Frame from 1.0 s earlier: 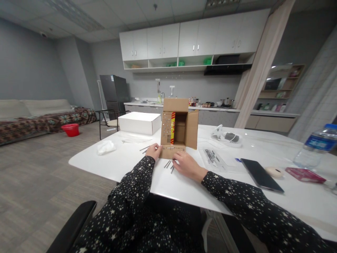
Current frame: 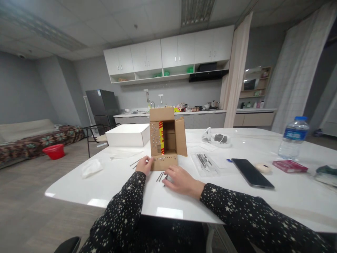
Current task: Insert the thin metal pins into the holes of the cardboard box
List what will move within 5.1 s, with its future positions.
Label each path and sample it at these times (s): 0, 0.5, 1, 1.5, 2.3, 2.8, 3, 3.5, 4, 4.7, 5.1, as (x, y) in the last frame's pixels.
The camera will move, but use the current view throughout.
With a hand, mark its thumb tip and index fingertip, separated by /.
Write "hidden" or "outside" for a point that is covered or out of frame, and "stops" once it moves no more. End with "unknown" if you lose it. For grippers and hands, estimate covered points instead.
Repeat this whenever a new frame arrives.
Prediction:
thin metal pin: (165, 178) (165, 178) (165, 178) (165, 178) (164, 179) (164, 178) (164, 178) (164, 178) (164, 177) (164, 172) (163, 169)
right hand: (164, 180)/(165, 176) (161, 180)/(162, 174) (160, 183)/(161, 178) (159, 184)/(162, 181) (159, 182)/(161, 180) (160, 182)/(159, 180) (160, 182)/(160, 179) (160, 181)/(161, 178) (161, 182)/(160, 178) (161, 171)/(161, 174) (161, 171)/(159, 172)

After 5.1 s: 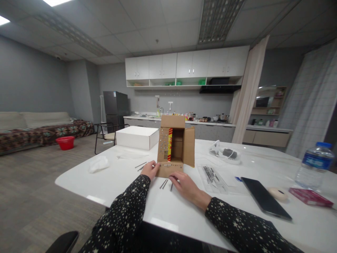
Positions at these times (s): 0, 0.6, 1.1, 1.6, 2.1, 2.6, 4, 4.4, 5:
thin metal pin: (170, 176) (171, 172) (173, 170) (172, 169) (173, 166) (172, 162) (170, 164) stops
right hand: (171, 178)/(168, 179) (172, 178)/(169, 178) (174, 175)/(171, 174) (174, 173)/(171, 173) (175, 169)/(172, 167) (176, 165)/(172, 162) (173, 167)/(169, 164) stops

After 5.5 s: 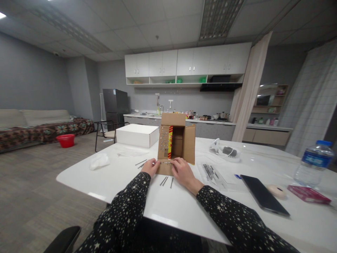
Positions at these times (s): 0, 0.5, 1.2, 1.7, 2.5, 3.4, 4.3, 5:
right hand: (173, 166)/(170, 164) (173, 166)/(171, 165) (169, 174)/(166, 175) (168, 176)/(166, 178) (169, 182)/(165, 180) (171, 182)/(170, 182) (171, 181)/(170, 182) (171, 177)/(168, 176)

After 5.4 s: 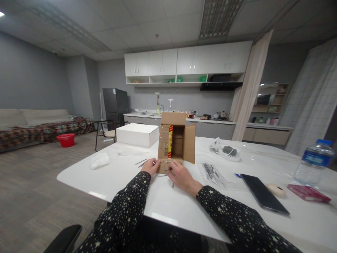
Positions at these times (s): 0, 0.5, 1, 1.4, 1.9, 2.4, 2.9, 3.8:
thin metal pin: (168, 170) (170, 164) (171, 162) (171, 162) (172, 160) (173, 160) (174, 159) (176, 159)
right hand: (171, 172)/(169, 171) (173, 169)/(171, 167) (175, 168)/(170, 161) (175, 167)/(170, 161) (176, 166)/(172, 161) (177, 165)/(173, 160) (178, 164)/(174, 159) (180, 162)/(177, 158)

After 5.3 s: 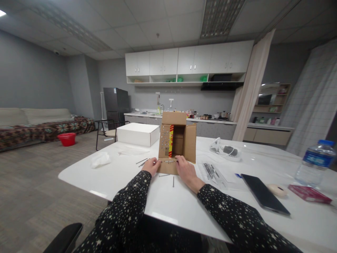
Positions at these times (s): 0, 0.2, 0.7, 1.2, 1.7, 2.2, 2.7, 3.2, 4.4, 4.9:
right hand: (178, 162)/(176, 159) (178, 162)/(175, 158) (178, 163)/(174, 156) (176, 162)/(175, 159) (177, 162)/(176, 162) (177, 164)/(176, 162) (177, 164)/(176, 164) (176, 165)/(175, 165) (172, 179)/(170, 180) (171, 181)/(171, 182)

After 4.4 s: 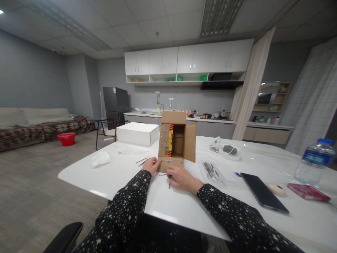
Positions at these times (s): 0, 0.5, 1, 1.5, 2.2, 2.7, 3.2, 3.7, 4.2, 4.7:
thin metal pin: (170, 183) (169, 183) (169, 184) (168, 183) (168, 182) (166, 178) (169, 164) (173, 161) (175, 160) (171, 163)
right hand: (172, 178)/(170, 179) (171, 181)/(170, 182) (170, 180)/(170, 181) (170, 179)/(170, 181) (170, 178)/(170, 179) (171, 177)/(169, 176) (173, 169)/(171, 168) (176, 163)/(175, 163) (177, 162)/(175, 162) (174, 165)/(170, 163)

